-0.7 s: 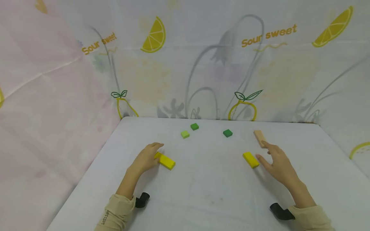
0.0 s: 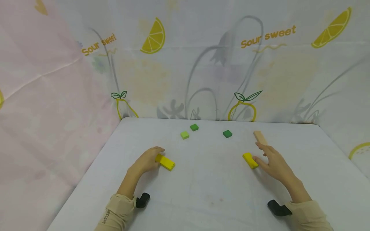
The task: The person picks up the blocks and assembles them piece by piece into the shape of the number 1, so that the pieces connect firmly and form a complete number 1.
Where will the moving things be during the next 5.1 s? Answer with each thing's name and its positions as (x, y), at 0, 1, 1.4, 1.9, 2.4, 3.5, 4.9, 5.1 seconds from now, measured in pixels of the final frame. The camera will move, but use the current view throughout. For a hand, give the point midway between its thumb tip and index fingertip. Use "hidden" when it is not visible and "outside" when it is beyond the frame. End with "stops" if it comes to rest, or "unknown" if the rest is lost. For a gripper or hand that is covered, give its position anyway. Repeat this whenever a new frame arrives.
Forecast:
long yellow block: (165, 162) (167, 164) (167, 164) (167, 164) (166, 164) (171, 164) (196, 166) (199, 166)
left hand: (157, 158) (156, 163) (156, 163) (156, 164) (156, 164) (160, 164) (186, 167) (188, 167)
right hand: (253, 151) (246, 157) (245, 160) (246, 162) (247, 162) stops

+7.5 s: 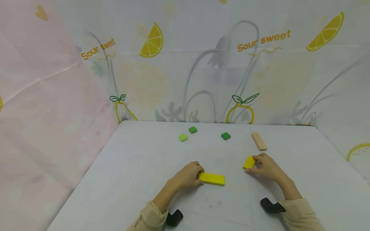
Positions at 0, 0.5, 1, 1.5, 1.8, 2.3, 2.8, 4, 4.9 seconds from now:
shorter yellow block: (249, 163) (249, 163) (250, 163) (249, 163) (248, 163) (239, 160) (235, 160) (225, 162) (220, 163)
right hand: (248, 166) (247, 166) (248, 165) (248, 166) (247, 166) (238, 162) (233, 161) (223, 163) (218, 165)

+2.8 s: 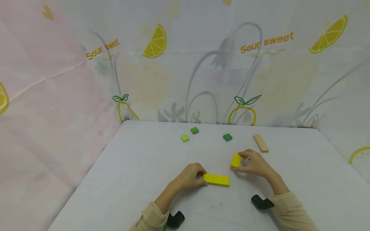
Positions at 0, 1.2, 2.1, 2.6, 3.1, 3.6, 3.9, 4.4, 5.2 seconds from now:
shorter yellow block: (236, 161) (226, 163) (222, 164) (220, 165) (219, 166) stops
right hand: (235, 162) (225, 164) (220, 166) (217, 167) stops

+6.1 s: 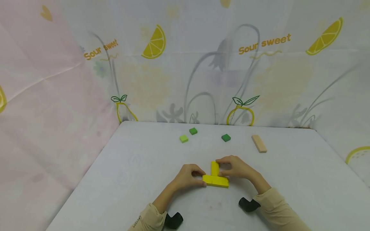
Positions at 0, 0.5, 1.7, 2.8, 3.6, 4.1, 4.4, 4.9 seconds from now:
right hand: (214, 169) (214, 168) (223, 160) (239, 151) (250, 145) (257, 141) (259, 141) (258, 144)

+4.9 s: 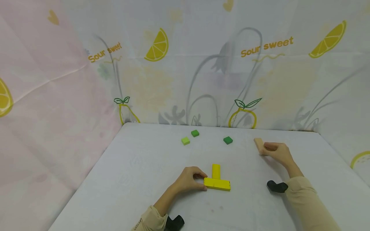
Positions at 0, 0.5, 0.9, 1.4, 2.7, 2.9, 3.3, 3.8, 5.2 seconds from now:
natural wood block: (261, 146) (258, 146) (257, 146) (255, 146) (255, 146) (254, 146) (252, 146) (247, 147) (228, 148)
right hand: (260, 147) (258, 149) (256, 149) (255, 146) (254, 147) (253, 148) (251, 147) (245, 148) (226, 148)

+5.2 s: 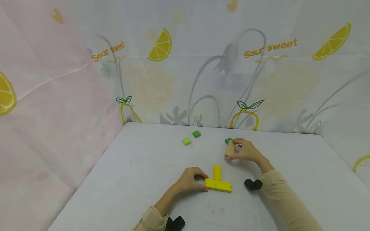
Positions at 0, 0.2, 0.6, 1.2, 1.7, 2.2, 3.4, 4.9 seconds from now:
natural wood block: (230, 149) (229, 149) (227, 149) (222, 149) (220, 150) (219, 151) (218, 154) (218, 156)
right hand: (227, 150) (227, 149) (225, 149) (220, 149) (218, 151) (216, 151) (215, 153) (215, 155)

